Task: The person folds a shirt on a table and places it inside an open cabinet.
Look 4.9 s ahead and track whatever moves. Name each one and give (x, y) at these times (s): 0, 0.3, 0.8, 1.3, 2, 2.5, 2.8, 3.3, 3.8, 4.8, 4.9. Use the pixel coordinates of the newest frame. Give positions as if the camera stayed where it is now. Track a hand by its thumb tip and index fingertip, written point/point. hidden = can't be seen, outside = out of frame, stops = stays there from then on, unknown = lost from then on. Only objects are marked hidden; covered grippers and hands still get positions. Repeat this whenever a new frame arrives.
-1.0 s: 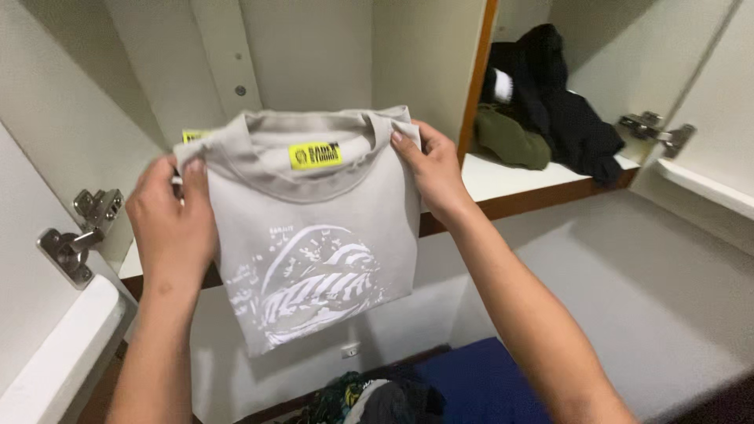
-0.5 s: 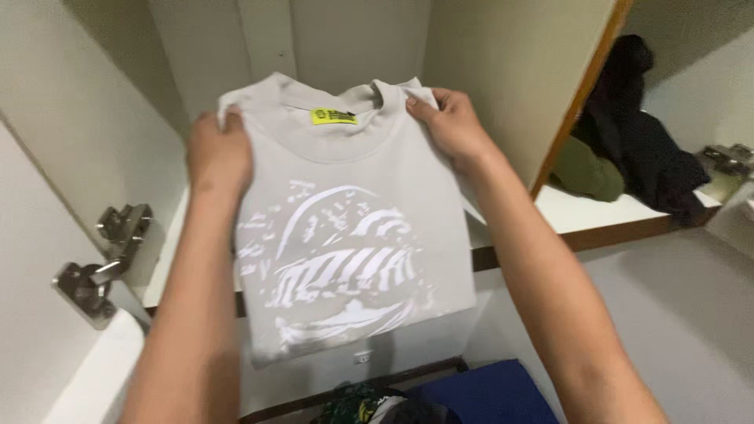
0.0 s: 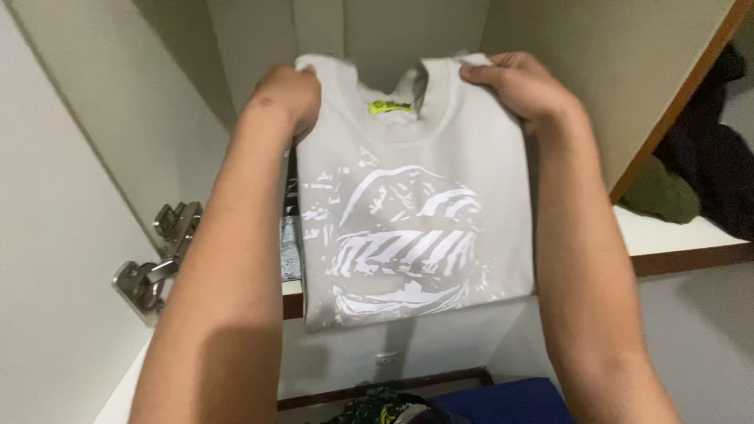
folded light grey T-shirt with white print: (410, 198) (383, 170) (371, 206) (367, 205) (364, 199) (361, 187) (356, 189) stops
folded black shirt with white pattern: (290, 236) (290, 236) hidden hidden hidden hidden hidden (336, 243) (342, 246) (365, 254) (365, 253)
left hand: (297, 74)/(287, 94) (269, 52)/(260, 72) (295, 128)/(271, 129) (292, 136)/(264, 126) (302, 160)/(278, 135) (420, 238)/(409, 226) (409, 241)/(388, 253) (404, 229)/(402, 220) (438, 238)/(417, 206) (292, 256)/(295, 219) (280, 257)/(294, 219)
right hand: (461, 70)/(463, 84) (449, 54)/(450, 73) (420, 132)/(435, 142) (416, 127)/(426, 120) (416, 145)/(424, 121) (421, 257)/(398, 224) (418, 231)/(401, 212) (418, 194)/(414, 177) (442, 191)/(428, 169) (448, 234)/(431, 206) (446, 230)/(432, 207)

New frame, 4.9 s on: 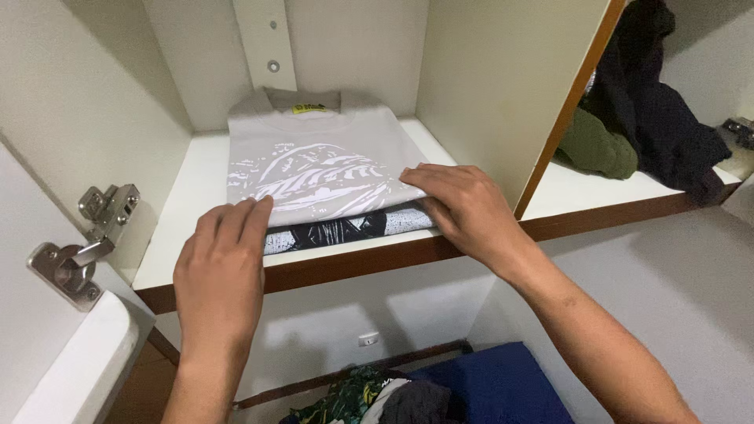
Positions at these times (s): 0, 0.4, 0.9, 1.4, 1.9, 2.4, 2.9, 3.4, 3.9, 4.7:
folded light grey T-shirt with white print: (320, 163) (325, 166) (341, 169) (343, 179) (342, 176) (346, 183) (344, 174) (356, 186) (344, 192) (347, 183)
folded black shirt with white pattern: (338, 230) (343, 235) (352, 239) (349, 247) (350, 242) (389, 244) (370, 241) stops
left hand: (249, 239)/(261, 199) (250, 251)/(262, 210) (247, 260)/(265, 216) (440, 272)/(450, 236) (459, 236)/(438, 229) (371, 263)/(373, 232) (356, 237)/(324, 211) (336, 146)/(316, 122) (321, 141)/(295, 113) (344, 183)/(328, 164)
right hand: (420, 201)/(404, 178) (429, 206)/(413, 185) (455, 205)/(433, 182) (440, 196)/(418, 171) (450, 197)/(430, 173) (446, 262)/(432, 210) (446, 236)/(439, 206) (356, 125)/(361, 101) (363, 138)/(377, 111) (367, 172)/(377, 153)

